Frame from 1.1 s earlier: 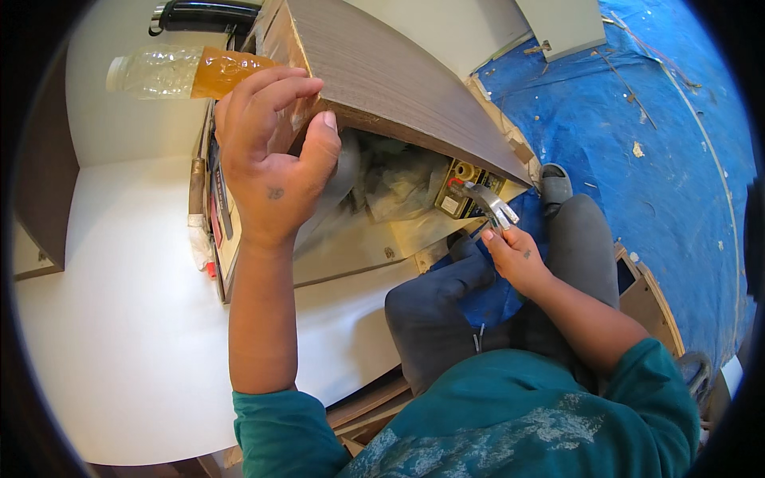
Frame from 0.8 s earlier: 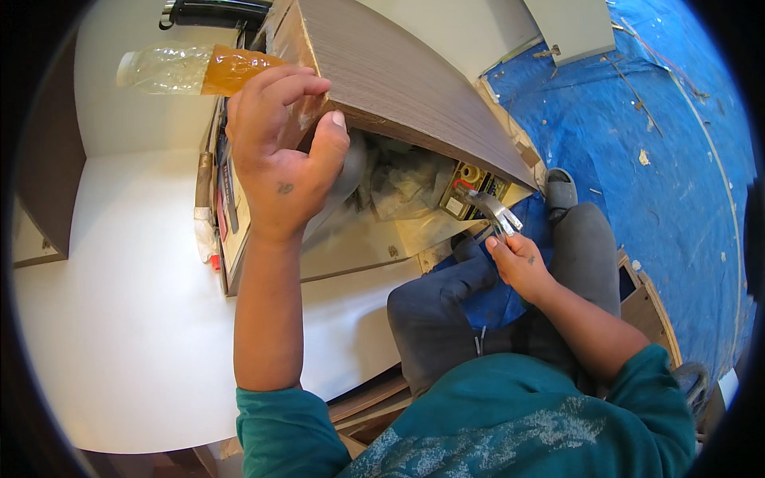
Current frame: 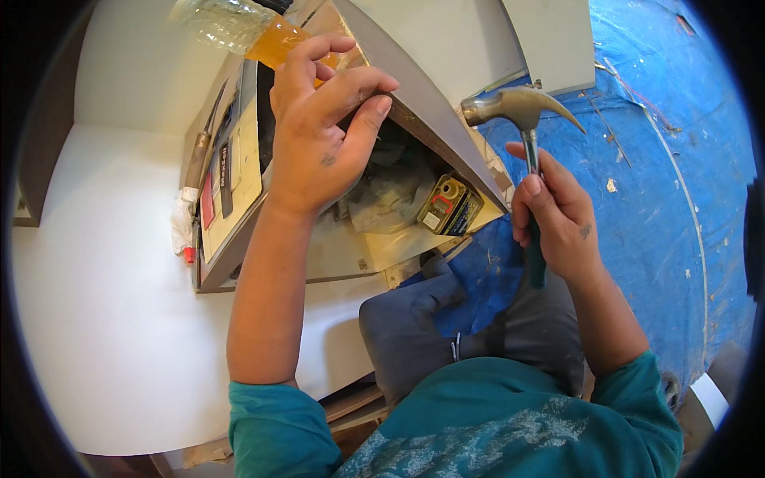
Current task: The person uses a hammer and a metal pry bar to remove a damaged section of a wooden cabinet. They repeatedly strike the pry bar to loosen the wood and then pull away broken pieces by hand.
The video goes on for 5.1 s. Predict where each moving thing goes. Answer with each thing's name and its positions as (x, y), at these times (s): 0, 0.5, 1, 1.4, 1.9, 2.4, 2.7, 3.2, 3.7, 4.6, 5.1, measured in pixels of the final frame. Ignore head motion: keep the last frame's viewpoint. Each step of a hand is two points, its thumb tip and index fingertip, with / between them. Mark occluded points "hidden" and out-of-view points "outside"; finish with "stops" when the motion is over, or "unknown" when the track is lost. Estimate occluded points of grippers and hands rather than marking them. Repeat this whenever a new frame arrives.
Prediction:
claw hammer with green handle: (531, 155) (501, 105) (492, 94) (477, 96) (501, 99) (549, 126) (582, 196) (496, 170) (525, 175) (539, 266) (538, 267)
thin brown wood edging strip: hidden hidden hidden hidden hidden hidden (314, 192) (314, 192) (314, 192) (342, 160) (338, 168)
left hand: (381, 103)/(389, 89) (366, 106)/(370, 97) (367, 104)/(370, 97) (367, 104)/(370, 97) (367, 104)/(375, 89) (371, 105)/(367, 65) (402, 225)/(394, 216) (395, 318)/(385, 313) (410, 293)/(407, 284) (395, 106)/(397, 112) (397, 112)/(394, 108)
right hand: (528, 177)/(509, 148) (499, 119)/(470, 102) (491, 109)/(470, 90) (482, 108)/(461, 91) (500, 115)/(478, 100) (550, 149)/(527, 128) (581, 216)/(568, 191) (501, 184)/(508, 180) (514, 195)/(521, 199) (544, 277)/(552, 283) (543, 276)/(552, 282)

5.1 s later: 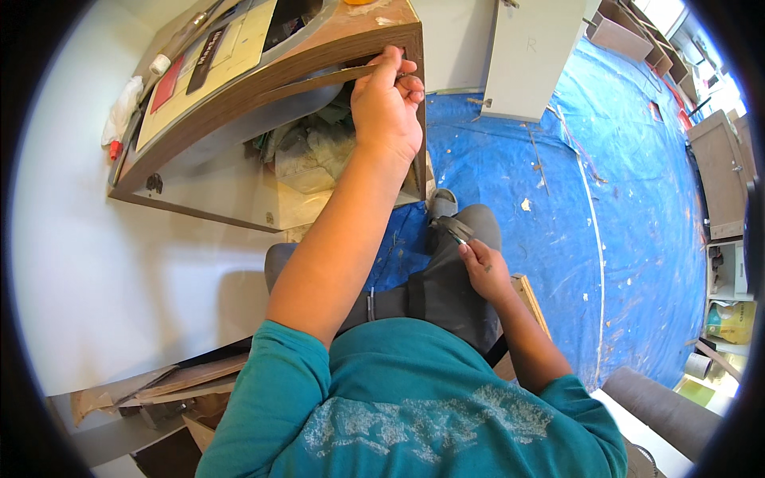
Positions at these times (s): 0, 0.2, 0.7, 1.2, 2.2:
claw hammer with green handle: (458, 238) (459, 237) (456, 235) (441, 172) (396, 94)
left hand: (402, 54)/(397, 52) (410, 65)/(400, 52) (438, 97)/(409, 70) (391, 45)/(385, 12) (360, 8)/(363, 4)
right hand: (462, 246)/(468, 255) (462, 246)/(469, 255) (460, 246)/(468, 255) (449, 194)/(448, 195) (405, 115)/(412, 116)

